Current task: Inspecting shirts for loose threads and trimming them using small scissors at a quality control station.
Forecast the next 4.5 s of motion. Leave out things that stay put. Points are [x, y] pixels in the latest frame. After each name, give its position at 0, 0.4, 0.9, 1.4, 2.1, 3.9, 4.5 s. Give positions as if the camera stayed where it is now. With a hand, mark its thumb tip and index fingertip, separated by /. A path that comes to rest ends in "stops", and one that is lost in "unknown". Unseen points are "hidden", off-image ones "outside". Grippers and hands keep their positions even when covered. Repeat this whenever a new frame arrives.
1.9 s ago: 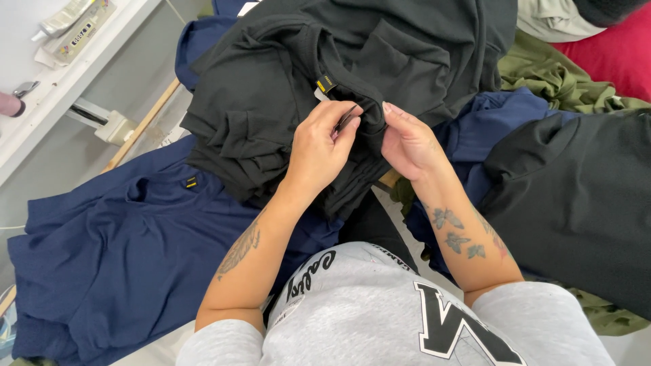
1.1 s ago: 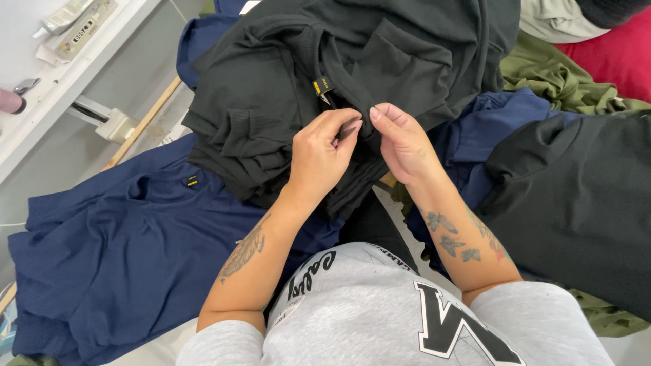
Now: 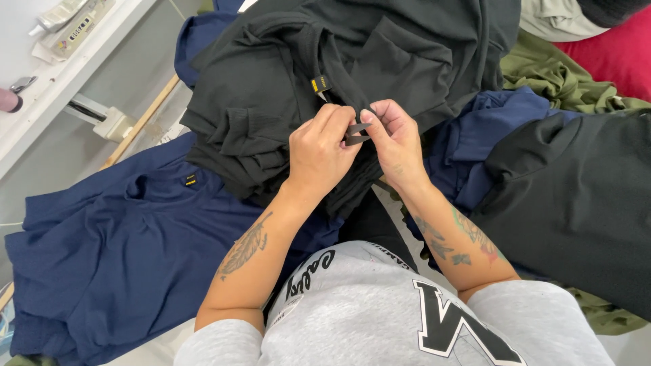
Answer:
small dark thread snips: [354, 134] [343, 112] [358, 116] [356, 116] [331, 180] hidden hidden
black T-shirt with yellow neck label: [351, 81] [350, 81] [350, 81] [350, 82] [347, 83] hidden [595, 206]
left hand: [351, 119]/[352, 122] [354, 120]/[345, 101] [355, 124]/[355, 106] [353, 124]/[354, 106] [338, 189]/[334, 162] [428, 83]/[429, 89] [324, 18]/[319, 0]
right hand: [362, 112]/[362, 119] [375, 102]/[369, 108] [376, 105]/[369, 109] [375, 105]/[367, 109] [423, 112]/[452, 84] unknown

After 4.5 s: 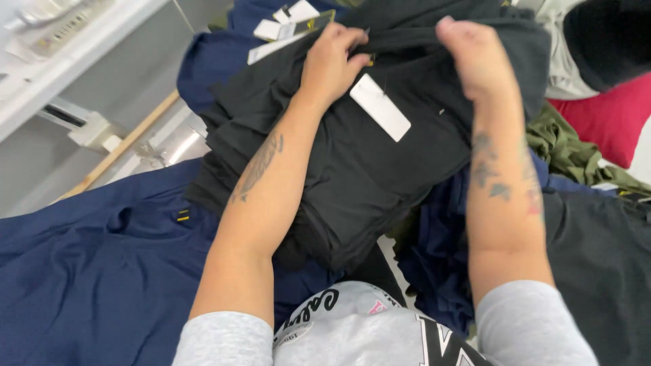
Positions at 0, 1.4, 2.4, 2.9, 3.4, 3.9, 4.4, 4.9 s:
small dark thread snips: hidden [415, 69] [386, 232] [476, 293] outside hidden hidden hidden
black T-shirt with white hang tag: [381, 127] [391, 146] [378, 153] [567, 227] outside [606, 306] [592, 294] [592, 294]
black T-shirt with dark hang tag: hidden hidden hidden hidden [416, 184] [416, 184] [359, 148] [378, 147]
left hand: [367, 58]/[366, 40] [412, 78]/[421, 48] [369, 234]/[379, 221] [375, 145]/[376, 144] [599, 359]/outside [368, 64]/[371, 67] [322, 51]/[323, 50] [339, 62]/[336, 48]
right hand: [437, 28]/[436, 42] [436, 57]/[441, 68] [542, 129]/[542, 136] unknown

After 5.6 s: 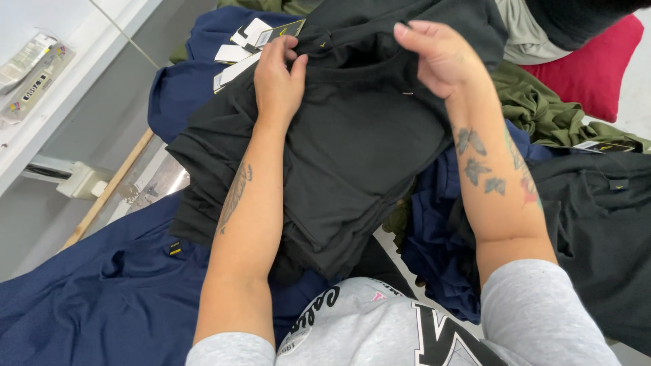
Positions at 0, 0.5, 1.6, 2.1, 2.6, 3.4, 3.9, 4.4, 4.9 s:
small dark thread snips: hidden [362, 93] [330, 134] [330, 133] [329, 133] [338, 125] [339, 125] stops
black T-shirt with dark hang tag: [346, 132] [353, 141] [354, 147] [352, 143] [359, 141] [354, 137] [355, 130] [363, 130] [363, 131]
left hand: [301, 59]/[297, 44] [366, 96]/[369, 83] [341, 132]/[338, 126] [334, 133]/[332, 131] [333, 136]/[331, 137] [345, 134]/[341, 108] [347, 132]/[344, 107] [349, 133]/[341, 115] [353, 134]/[345, 114]
right hand: [395, 30]/[387, 37] [372, 93]/[369, 85] [348, 120]/[347, 117] [344, 125]/[343, 124] [345, 126]/[342, 126] [358, 116]/[352, 113] stops

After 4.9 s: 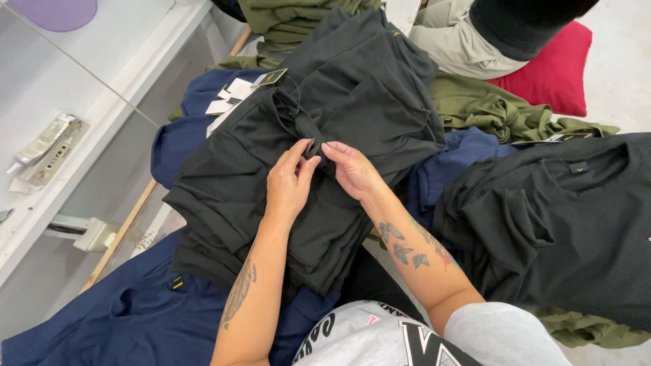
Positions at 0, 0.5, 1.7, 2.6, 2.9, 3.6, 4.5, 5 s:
small dark thread snips: [308, 150] [309, 151] [312, 156] [314, 155] [297, 160] [303, 160] [299, 162] [296, 165]
left hand: [318, 156]/[310, 141] [317, 157]/[310, 140] [315, 162]/[312, 149] [315, 160]/[314, 149] [314, 157]/[305, 145] [310, 156]/[310, 152] [305, 158]/[305, 159] [303, 158]/[305, 159]

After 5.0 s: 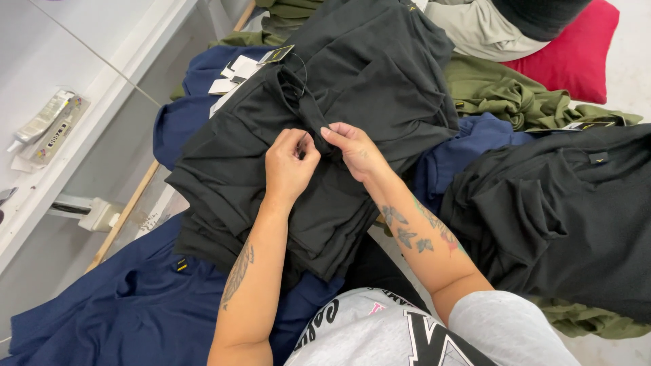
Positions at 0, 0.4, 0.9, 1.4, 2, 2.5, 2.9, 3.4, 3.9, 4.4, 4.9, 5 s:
small dark thread snips: [300, 151] [307, 140] [301, 146] [297, 139] [301, 132] [316, 136] [317, 138] [316, 136] [311, 130] [301, 141] [303, 142] [297, 144]
left hand: [308, 144]/[310, 145] [317, 144]/[311, 134] [308, 142]/[309, 142] [313, 135]/[304, 124] [315, 136]/[306, 116] [320, 144]/[317, 131] [320, 145]/[318, 133] [319, 142]/[318, 129] [315, 137]/[314, 125] [312, 137]/[310, 134] stops
right hand: [324, 131]/[326, 132] [322, 128]/[324, 131] [320, 138]/[328, 135] [322, 130]/[327, 123] [326, 123]/[324, 122] [333, 121]/[327, 122] [331, 123]/[326, 126] [331, 122]/[326, 126] [331, 122]/[325, 126] [323, 131]/[321, 130] stops

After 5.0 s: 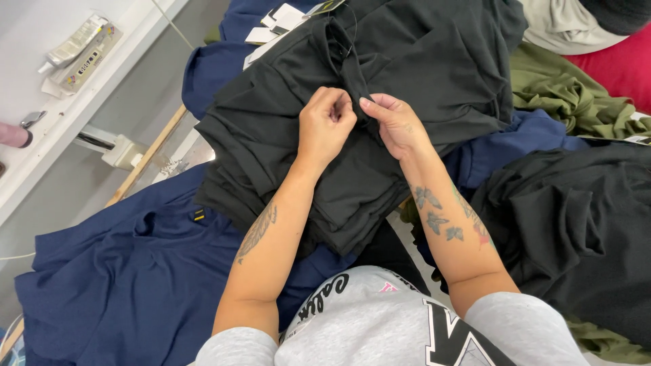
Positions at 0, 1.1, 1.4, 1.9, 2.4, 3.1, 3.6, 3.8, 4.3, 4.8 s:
small dark thread snips: [337, 111] [336, 108] [343, 103] [355, 94] [347, 100] [344, 103] [352, 104] [358, 106] [338, 108] [361, 98]
left hand: [347, 103]/[349, 103] [347, 103]/[348, 101] [352, 93]/[349, 95] [358, 101]/[354, 91] [369, 100]/[359, 86] [355, 97]/[358, 94] [352, 100]/[355, 97] [354, 100]/[356, 100] [353, 102]/[355, 101] [361, 109]/[361, 92]
right hand: [363, 102]/[365, 101] [365, 100]/[364, 101] [361, 98]/[361, 99] [373, 89]/[366, 87] [369, 96]/[366, 93] [372, 95]/[368, 93] [365, 91]/[367, 96] [364, 91]/[366, 97] [370, 90]/[370, 94] [378, 88]/[372, 89]

